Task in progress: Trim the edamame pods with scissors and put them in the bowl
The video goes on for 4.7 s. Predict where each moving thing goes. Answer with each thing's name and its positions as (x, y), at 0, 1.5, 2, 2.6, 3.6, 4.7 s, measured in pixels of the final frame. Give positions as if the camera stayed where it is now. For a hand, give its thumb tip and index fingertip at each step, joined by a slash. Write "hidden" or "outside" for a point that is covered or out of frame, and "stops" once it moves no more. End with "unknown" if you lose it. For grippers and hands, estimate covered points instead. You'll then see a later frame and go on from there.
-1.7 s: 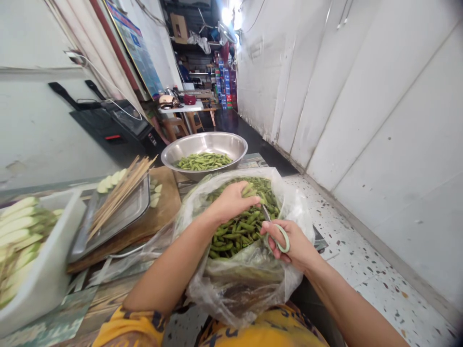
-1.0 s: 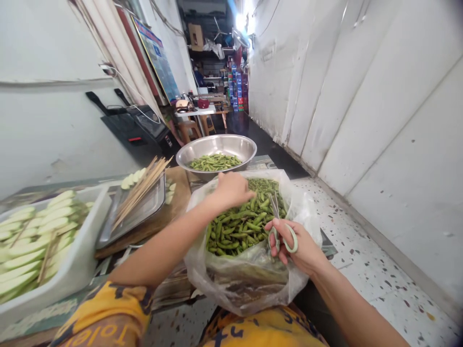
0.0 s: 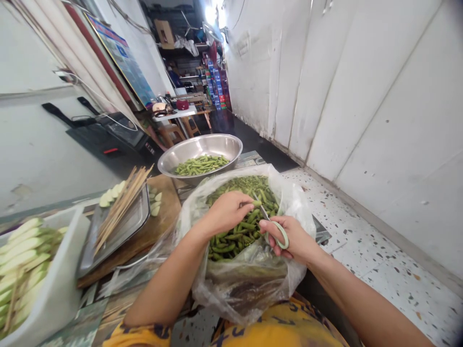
small handful of edamame pods: (254, 203) (253, 203) (248, 196) (253, 203) (256, 199) (249, 200)
left hand: (254, 205)/(256, 210) (253, 205)/(257, 201) (255, 198)/(255, 195) (256, 205)/(260, 204) (261, 201)/(255, 199) (254, 205)/(253, 202)
right hand: (256, 222)/(262, 234) (264, 214)/(262, 226) (261, 215)/(260, 226) (257, 219)/(262, 233) (262, 215)/(261, 228) (261, 216)/(261, 227)

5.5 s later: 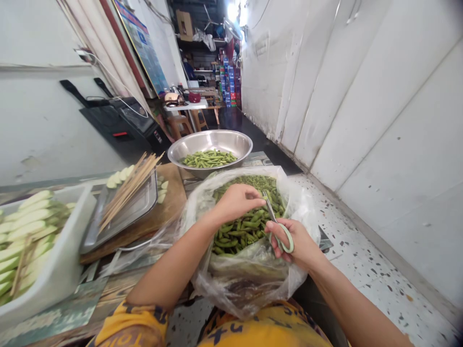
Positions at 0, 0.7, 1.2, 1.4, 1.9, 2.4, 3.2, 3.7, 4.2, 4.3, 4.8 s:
small handful of edamame pods: (262, 199) (258, 200) (227, 172) (189, 120) hidden hidden hidden hidden hidden hidden hidden
small handful of edamame pods: hidden hidden hidden hidden hidden (257, 201) (259, 212) (257, 196) (263, 201) (264, 202) (239, 192)
left hand: (265, 201)/(261, 202) (261, 203)/(261, 200) (233, 173)/(233, 169) (197, 128)/(198, 121) (247, 198)/(255, 195) (261, 203)/(250, 214) (268, 207)/(257, 219) (265, 192)/(259, 197) (269, 201)/(262, 200) (270, 204)/(264, 203) (247, 191)/(242, 188)

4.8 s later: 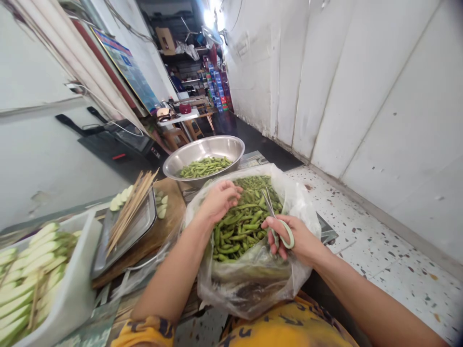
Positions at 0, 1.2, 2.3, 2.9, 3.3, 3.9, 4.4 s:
small handful of edamame pods: (234, 196) (253, 206) (253, 197) (233, 189) (241, 201) (250, 202) (250, 206)
left hand: (242, 193)/(237, 192) (259, 208)/(260, 207) (259, 196)/(252, 200) (239, 185)/(236, 187) (244, 202)/(247, 201) (253, 201)/(255, 200) (254, 205)/(259, 206)
right hand: (264, 217)/(264, 230) (257, 226)/(265, 235) (259, 224)/(268, 238) (262, 220)/(264, 232) (262, 220)/(267, 233) (260, 221)/(265, 233) (256, 227)/(266, 237)

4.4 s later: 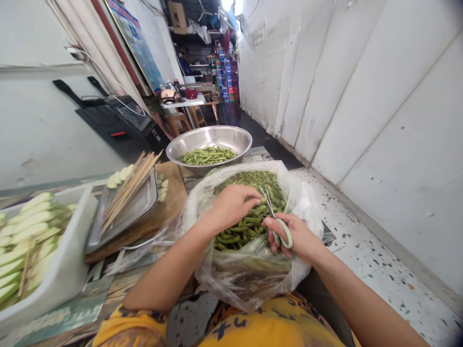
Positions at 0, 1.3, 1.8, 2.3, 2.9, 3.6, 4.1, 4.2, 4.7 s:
small handful of edamame pods: (255, 200) (250, 183) (258, 194) hidden hidden hidden hidden hidden hidden
left hand: (260, 200)/(264, 201) (262, 185)/(257, 181) (270, 195)/(263, 194) unknown
right hand: (260, 221)/(268, 232) (265, 218)/(269, 233) (266, 217)/(270, 232) (269, 213)/(264, 225) (275, 209)/(268, 220) (266, 214)/(266, 228) (262, 218)/(267, 230) (264, 216)/(267, 228) (269, 214)/(268, 229)

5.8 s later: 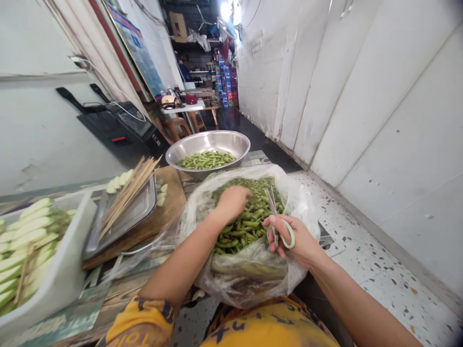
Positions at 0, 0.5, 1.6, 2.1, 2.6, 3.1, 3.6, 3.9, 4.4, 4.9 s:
small handful of edamame pods: (250, 189) (252, 187) (259, 198) (264, 195) (264, 195) hidden hidden hidden hidden hidden
left hand: (246, 200)/(252, 199) (259, 185)/(259, 186) (265, 203)/(263, 202) (268, 196)/(263, 196) (269, 201)/(260, 205) (202, 144)/(201, 140) (266, 202)/(271, 195) (258, 197)/(260, 197) (261, 199)/(260, 198) (262, 203)/(260, 203)
right hand: (267, 215)/(264, 226) (266, 218)/(264, 229) (265, 217)/(266, 228) (266, 217)/(266, 228) (262, 221)/(267, 233) (270, 214)/(265, 225) (277, 212)/(269, 222) (275, 212)/(268, 222) (267, 214)/(263, 225) (264, 217)/(265, 231)

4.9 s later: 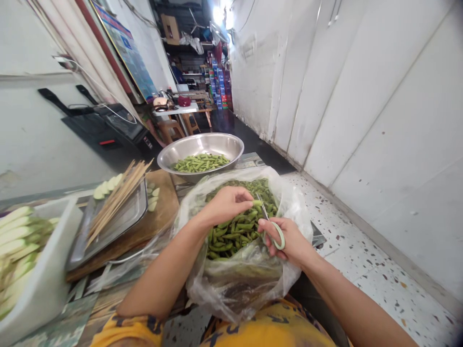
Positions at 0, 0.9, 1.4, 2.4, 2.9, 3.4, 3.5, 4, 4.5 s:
left hand: (255, 205)/(254, 205) (261, 198)/(250, 198) (259, 202)/(249, 202) (260, 205)/(260, 203) (263, 202)/(258, 212) (262, 201)/(257, 211) (261, 198)/(258, 205) stops

